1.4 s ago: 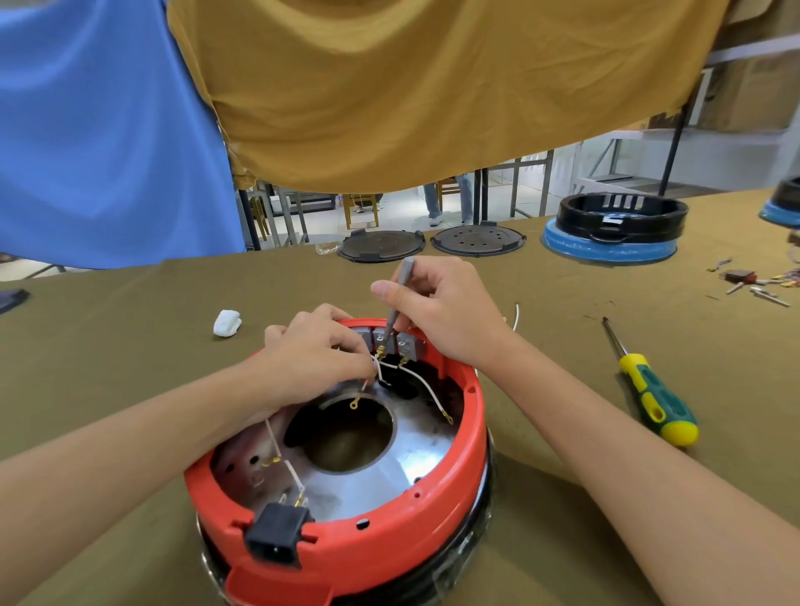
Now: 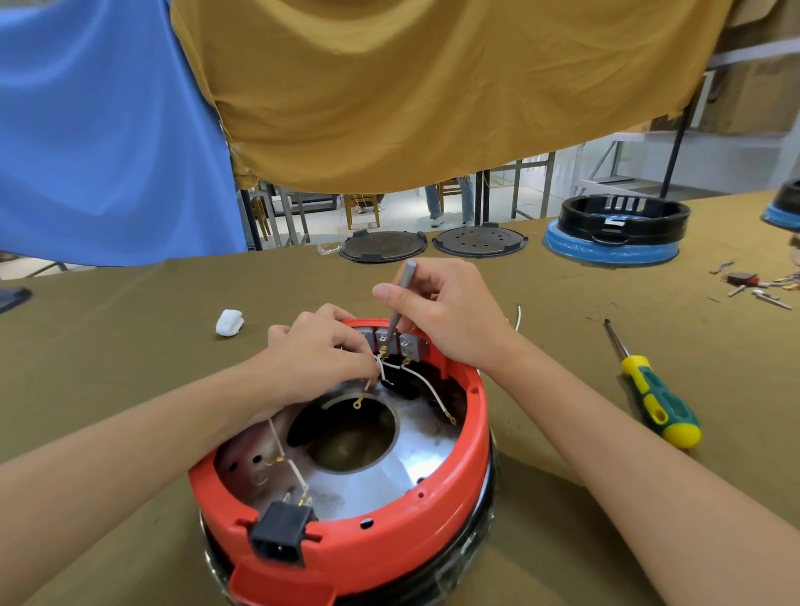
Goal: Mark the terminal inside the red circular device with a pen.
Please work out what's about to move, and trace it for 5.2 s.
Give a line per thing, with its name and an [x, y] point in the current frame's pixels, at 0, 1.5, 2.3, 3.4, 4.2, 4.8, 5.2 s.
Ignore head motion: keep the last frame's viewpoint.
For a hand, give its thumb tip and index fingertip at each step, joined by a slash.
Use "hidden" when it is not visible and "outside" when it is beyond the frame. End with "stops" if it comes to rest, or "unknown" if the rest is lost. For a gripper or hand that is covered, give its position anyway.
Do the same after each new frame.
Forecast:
gray pen: [400, 300] [398, 301] [404, 296] [423, 285] [425, 262] [418, 259] [417, 257]
short white wire with brass terminals: [368, 385] [367, 384] [367, 388] [347, 415] [386, 296] [367, 295] [368, 297]
left hand: [381, 366]/[383, 373] [383, 367]/[382, 373] [382, 371]/[382, 378] [372, 410]/[368, 411] [376, 302]/[374, 310] [357, 300]/[358, 304] [359, 297]/[358, 305]
right hand: [379, 283]/[398, 308] [378, 287]/[395, 308] [383, 280]/[398, 302] [416, 256]/[417, 282] [406, 272]/[405, 263] [395, 283]/[401, 261] [390, 290]/[407, 267]

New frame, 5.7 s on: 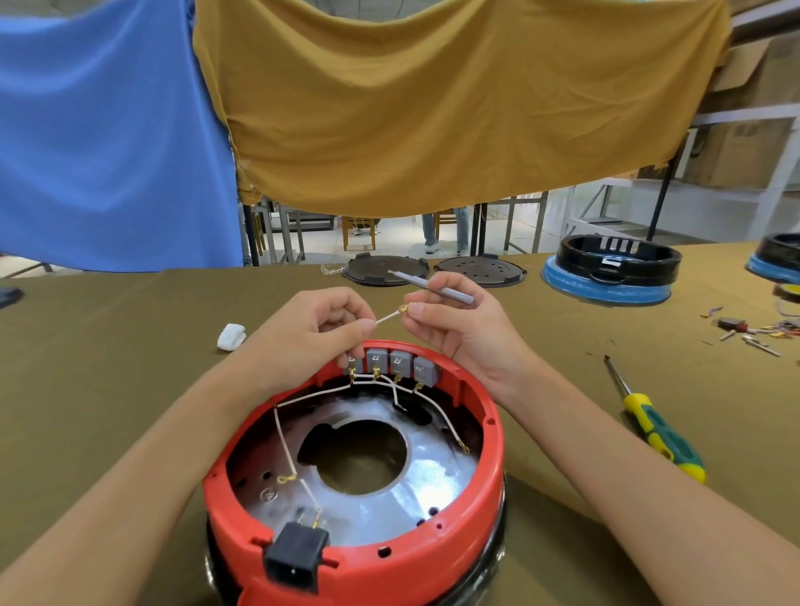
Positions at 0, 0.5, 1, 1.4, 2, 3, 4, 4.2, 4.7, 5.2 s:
gray pen: [434, 287] [458, 284] [478, 281] [492, 279] [445, 287] [415, 322] [404, 336] [405, 333] [411, 330] [403, 338]
red circular device: [355, 480] [355, 480] [355, 480] [355, 483] [367, 489] [363, 494] stops
short white wire with brass terminals: [388, 317] [439, 292] [519, 357] [514, 372] hidden hidden hidden hidden hidden hidden
left hand: [372, 323]/[373, 329] [330, 297]/[342, 301] [337, 358]/[357, 347] [333, 351]/[359, 347] [348, 353]/[367, 348] [377, 389]/[378, 389] [374, 390]/[376, 390] [372, 389]/[375, 389] [367, 391]/[372, 388] [368, 391]/[379, 387]
right hand: [412, 314]/[425, 287] [462, 297]/[472, 283] [497, 310]/[489, 304] [499, 262]/[478, 271] [453, 268]/[459, 286] [401, 286]/[415, 318] [385, 312]/[404, 339] [384, 318]/[397, 347] [393, 315]/[402, 335] [384, 326]/[394, 344]

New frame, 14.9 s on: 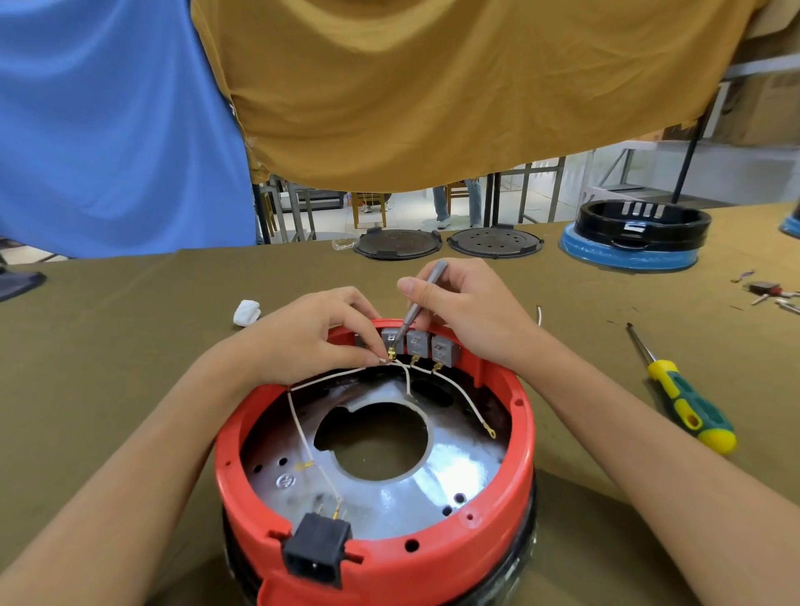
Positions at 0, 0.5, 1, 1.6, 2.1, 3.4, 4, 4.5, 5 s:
gray pen: [420, 301] [421, 302] [421, 301] [422, 300] [421, 303] [418, 302] [406, 305] stops
left hand: [383, 362]/[394, 359] [383, 363]/[394, 359] [382, 363]/[391, 360] [381, 362]/[393, 359] [380, 362]/[389, 359] [382, 360]/[389, 344] [377, 358]/[375, 323] stops
right hand: [399, 278]/[410, 303] [401, 281]/[412, 305] [402, 279]/[411, 303] [402, 276]/[412, 303] [404, 278]/[413, 305] [402, 278]/[411, 300] [390, 298]/[394, 311] stops

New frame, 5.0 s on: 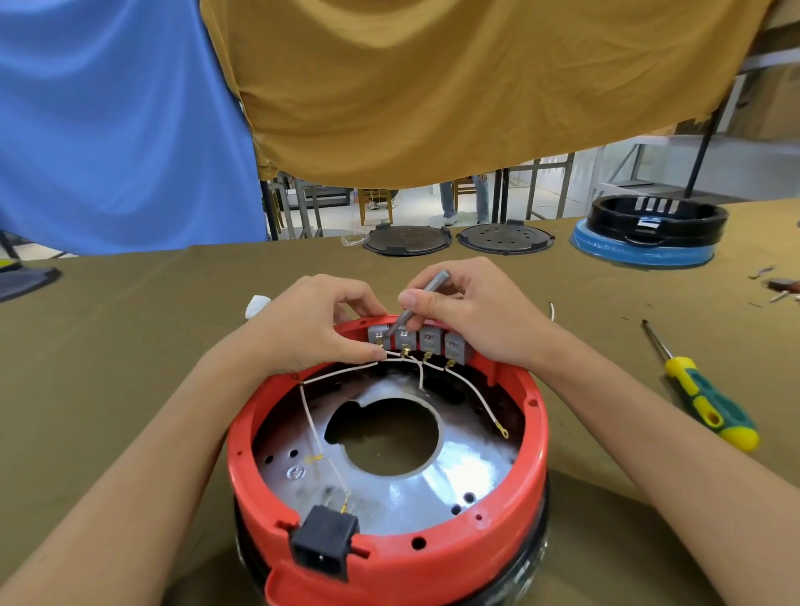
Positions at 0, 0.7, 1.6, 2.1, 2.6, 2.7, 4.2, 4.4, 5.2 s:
gray pen: [418, 304] [418, 303] [420, 302] [418, 302] [421, 300] [421, 301] [403, 312] stops
red circular device: [388, 460] [388, 460] [388, 460] [388, 460] [385, 459] [384, 459] [333, 482] stops
bent white wire with brass terminals: [418, 361] [418, 361] [415, 363] [408, 363] [407, 366] [405, 367] [373, 388] [366, 390] [358, 359]
left hand: [388, 354]/[389, 322] [388, 353]/[390, 322] [384, 355]/[394, 351] [381, 358]/[391, 354] [377, 358]/[385, 355] [377, 358]/[384, 354] [355, 366]/[361, 367] [352, 368]/[361, 368] [347, 367]/[356, 364]
right hand: [402, 295]/[406, 307] [404, 293]/[407, 306] [403, 292]/[403, 306] [403, 293]/[402, 304] [402, 291]/[402, 305] [403, 291]/[403, 307] [383, 288]/[398, 317] stops

